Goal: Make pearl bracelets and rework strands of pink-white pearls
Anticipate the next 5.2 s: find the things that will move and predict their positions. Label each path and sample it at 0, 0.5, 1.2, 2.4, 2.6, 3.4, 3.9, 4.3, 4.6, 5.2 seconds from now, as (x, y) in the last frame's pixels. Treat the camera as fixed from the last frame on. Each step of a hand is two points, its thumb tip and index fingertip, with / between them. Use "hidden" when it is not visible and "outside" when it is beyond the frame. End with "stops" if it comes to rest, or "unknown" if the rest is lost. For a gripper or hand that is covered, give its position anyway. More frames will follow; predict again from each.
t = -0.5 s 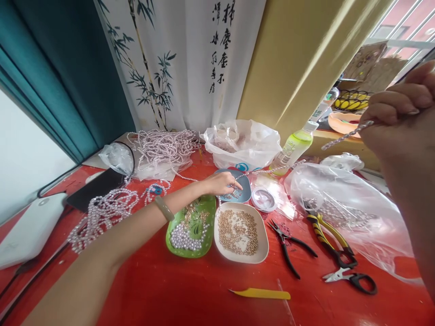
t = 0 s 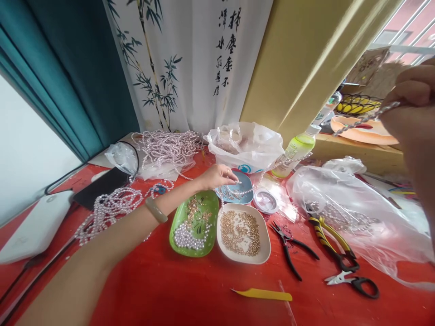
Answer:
long looped strand of pink-white pearls: (296, 158) (247, 188) (223, 197) (213, 195) (211, 200) (203, 207) (203, 212) (202, 213) (204, 195) (206, 193)
left hand: (236, 184)/(239, 183) (197, 220)/(203, 215) (239, 178)/(245, 168) (211, 194)/(220, 184) (195, 204)/(202, 201) (207, 200)/(208, 199) (204, 207)/(203, 206) (202, 209)/(203, 205) (195, 199)/(198, 197) (203, 199)/(203, 195)

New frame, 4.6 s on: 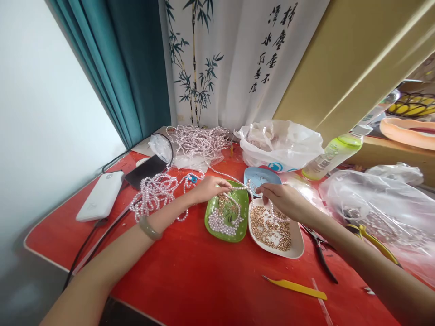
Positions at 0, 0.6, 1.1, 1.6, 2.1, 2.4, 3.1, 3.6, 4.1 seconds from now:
long looped strand of pink-white pearls: (239, 188) (242, 186) (238, 195) (253, 190) (262, 191) (280, 193) (254, 191) (248, 192) (247, 196)
left hand: (230, 191)/(231, 190) (240, 191)/(239, 188) (239, 190)/(240, 190) (232, 195)/(231, 196) (229, 201)/(229, 202) (228, 203)/(231, 202) (257, 199)/(258, 189) (264, 194)/(265, 198) (256, 185)/(258, 192)
right hand: (264, 188)/(262, 200) (253, 184)/(250, 191) (245, 185)/(249, 194) (266, 175)/(269, 186) (288, 165)/(286, 177) (300, 152)/(297, 167) (241, 167)/(244, 183) (245, 160)/(241, 171) (263, 147)/(263, 158)

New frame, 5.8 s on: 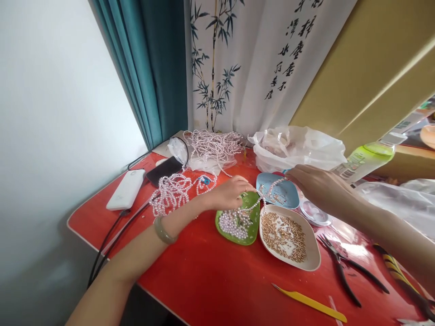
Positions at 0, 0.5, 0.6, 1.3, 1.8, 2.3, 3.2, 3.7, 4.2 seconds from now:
long looped strand of pink-white pearls: (261, 197) (255, 186) (256, 186) (248, 201) (250, 202) (254, 198) (240, 212) (242, 212) (238, 208)
left hand: (244, 201)/(259, 195) (278, 181)/(270, 167) (278, 179)/(270, 167) (271, 188)/(271, 185) (276, 183)/(278, 188) (274, 181)/(277, 184) (263, 181)/(265, 183) (264, 181)/(265, 187) (265, 178)/(267, 181)
right hand: (298, 181)/(289, 184) (280, 176)/(268, 171) (283, 176)/(270, 169) (287, 178)/(278, 176) (286, 173)/(282, 173) (301, 163)/(293, 164) (380, 127)/(372, 121) (286, 186)/(269, 175) (265, 176)/(270, 185)

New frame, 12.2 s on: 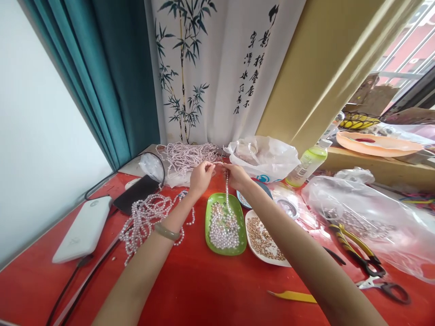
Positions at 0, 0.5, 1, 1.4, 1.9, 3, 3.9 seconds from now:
tangled strand of pink-white pearls: (224, 168) (226, 173) (227, 173) (224, 171) (222, 174) (220, 182) (224, 188)
left hand: (215, 166)/(216, 168) (222, 166)/(225, 168) (222, 168)/(222, 166) (216, 159)/(217, 159) (218, 163)/(222, 167) (203, 157)/(210, 158) (214, 164)/(219, 177)
right hand: (223, 165)/(220, 168) (223, 163)/(224, 171) (224, 163)/(225, 177) (225, 167)/(224, 180) (224, 169)/(224, 182) (225, 179)/(227, 194) (222, 187)/(228, 198)

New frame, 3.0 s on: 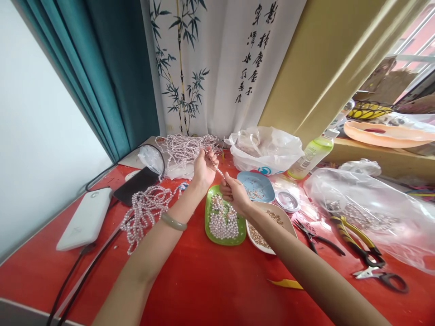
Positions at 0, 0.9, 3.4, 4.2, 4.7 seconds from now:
tangled strand of pink-white pearls: (220, 173) (223, 180) (222, 162) (234, 177) (228, 174)
left hand: (202, 148)/(210, 149) (214, 156)/(219, 169) unknown
right hand: (225, 171)/(227, 186) (222, 178)/(228, 189) (224, 160)/(223, 164) (233, 170)/(236, 181) (230, 173)/(232, 185)

